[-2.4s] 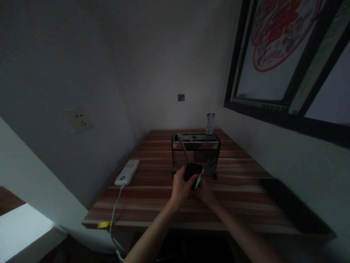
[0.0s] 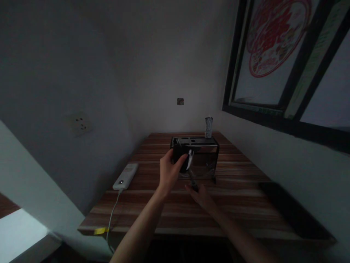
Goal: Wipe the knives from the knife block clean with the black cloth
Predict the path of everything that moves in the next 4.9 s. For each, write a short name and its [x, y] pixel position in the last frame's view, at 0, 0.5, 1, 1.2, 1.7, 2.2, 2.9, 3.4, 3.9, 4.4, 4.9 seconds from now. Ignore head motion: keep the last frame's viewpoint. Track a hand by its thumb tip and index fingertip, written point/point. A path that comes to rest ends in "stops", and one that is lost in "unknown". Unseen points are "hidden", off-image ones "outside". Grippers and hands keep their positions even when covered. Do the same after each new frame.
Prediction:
black cloth: [183, 156] [194, 172] [195, 177] [194, 177] [188, 175] [181, 162] [167, 146] [183, 162] [192, 176] [191, 177] [190, 178]
honing steel with black handle: [189, 173] [191, 157] [187, 160] [186, 160] [180, 161] [187, 175] [182, 171] [188, 176] [186, 161] [183, 161] [181, 161]
left hand: [186, 155]/[183, 154] [195, 172]/[193, 167] [195, 179]/[192, 173] [194, 179]/[191, 173] [188, 174]/[186, 171] [182, 160]/[180, 158] [170, 145]/[168, 143] [186, 161]/[183, 159] [194, 177]/[190, 173] [193, 180]/[188, 172] [191, 180]/[188, 175]
right hand: [186, 185]/[189, 191] [187, 187]/[187, 187] [189, 189]/[187, 185] [188, 190]/[187, 184] [185, 189]/[183, 186] [184, 188]/[186, 191] [184, 188]/[189, 193] [185, 187]/[189, 192] [188, 190]/[186, 181] stops

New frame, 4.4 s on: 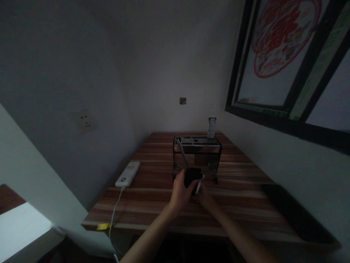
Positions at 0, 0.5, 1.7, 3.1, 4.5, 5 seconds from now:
black cloth: [193, 177] [192, 178] [166, 145] [187, 180] [195, 191] [191, 195]
honing steel with black handle: [185, 161] [183, 161] [182, 169] [200, 161] [229, 110] [217, 109]
left hand: [195, 180]/[190, 172] [193, 180]/[190, 174] [169, 144]/[166, 143] [188, 179]/[188, 173] [189, 179]/[196, 181] [184, 182]/[190, 180]
right hand: [188, 189]/[187, 183] [188, 190]/[186, 181] [185, 187]/[188, 193] [197, 180]/[196, 185] [250, 104]/[251, 101] [232, 94]/[233, 89]

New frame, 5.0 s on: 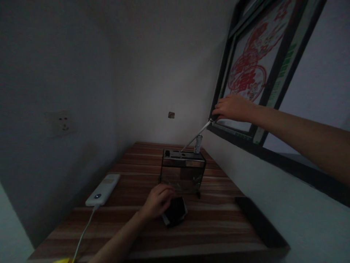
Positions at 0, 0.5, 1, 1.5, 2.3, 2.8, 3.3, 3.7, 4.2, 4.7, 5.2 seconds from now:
honing steel with black handle: [203, 129] [202, 131] [195, 129] [190, 131] [185, 149] [185, 151] [184, 152] [183, 152] [185, 149] stops
left hand: [169, 198]/[176, 195] [158, 178]/[158, 176] [159, 178]/[158, 173] stops
right hand: [216, 119]/[216, 115] [214, 120]/[212, 116] [195, 115]/[202, 113] [191, 116]/[195, 119] [185, 145]/[187, 147] [184, 149]/[186, 150] [183, 149]/[185, 150] [183, 148]/[184, 150] [185, 145]/[181, 148] [188, 161]/[180, 163] [173, 201]/[169, 200]

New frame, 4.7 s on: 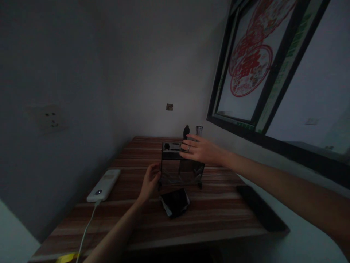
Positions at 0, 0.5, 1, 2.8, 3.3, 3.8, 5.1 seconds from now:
black cloth: [175, 202] [175, 202] [175, 202] [175, 202] [175, 202] [175, 204] [183, 200]
cleaver with patterned silver handle: [199, 132] [199, 132] [199, 132] [192, 139] [189, 125] [197, 89] [182, 157]
left hand: [161, 172]/[159, 166] [160, 172]/[159, 166] [173, 165]/[179, 161] [196, 134]/[198, 135] [189, 107]/[192, 109] [181, 76]/[177, 76] [182, 189]/[177, 193]
right hand: [188, 153]/[181, 155] [175, 193]/[171, 192] [175, 195]/[173, 192] [171, 199]/[172, 190] [171, 200]/[172, 191] [172, 205]/[173, 189] [182, 192]/[179, 183]

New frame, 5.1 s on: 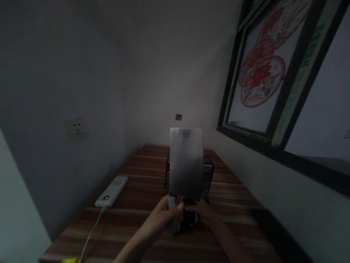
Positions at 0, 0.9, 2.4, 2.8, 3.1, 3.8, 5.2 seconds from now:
black cloth: [186, 218] [210, 202] [185, 227] [184, 227] [184, 220] [193, 185] [181, 228]
cleaver with patterned silver handle: [185, 169] [188, 208] [187, 195] [188, 196] [189, 191] [183, 215] [188, 197]
left hand: [183, 204]/[179, 208] [177, 231]/[174, 246] [178, 232]/[175, 234] [176, 229]/[175, 235] [178, 231]/[175, 237] [180, 235]/[174, 238] [180, 238]/[176, 236]
right hand: [186, 208]/[183, 196] [213, 220]/[208, 206] [184, 247]/[168, 228] [181, 256]/[167, 225] [182, 246]/[169, 216] [182, 202]/[180, 179] outside/[164, 225]

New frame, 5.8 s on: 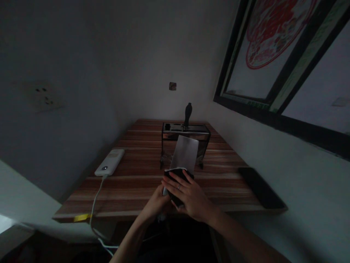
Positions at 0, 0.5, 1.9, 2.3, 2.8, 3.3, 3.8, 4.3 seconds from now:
black cloth: [178, 184] [185, 165] [184, 166] [179, 185] [178, 182] [179, 174] [178, 172] [183, 155]
cleaver with patterned silver handle: [184, 161] [180, 167] [180, 169] [184, 161] [183, 159] [182, 152] [181, 150] [177, 161]
left hand: [176, 192]/[174, 195] [178, 191]/[175, 191] [178, 192]/[174, 192] [176, 192]/[173, 197] [178, 189]/[176, 189] [179, 179]/[176, 185] stops
right hand: [175, 203]/[163, 182] [177, 179]/[169, 162] [177, 181]/[170, 163] [175, 204]/[163, 182] [174, 201]/[162, 182] [175, 189]/[164, 173] [175, 188]/[164, 171] [177, 167]/[169, 153]

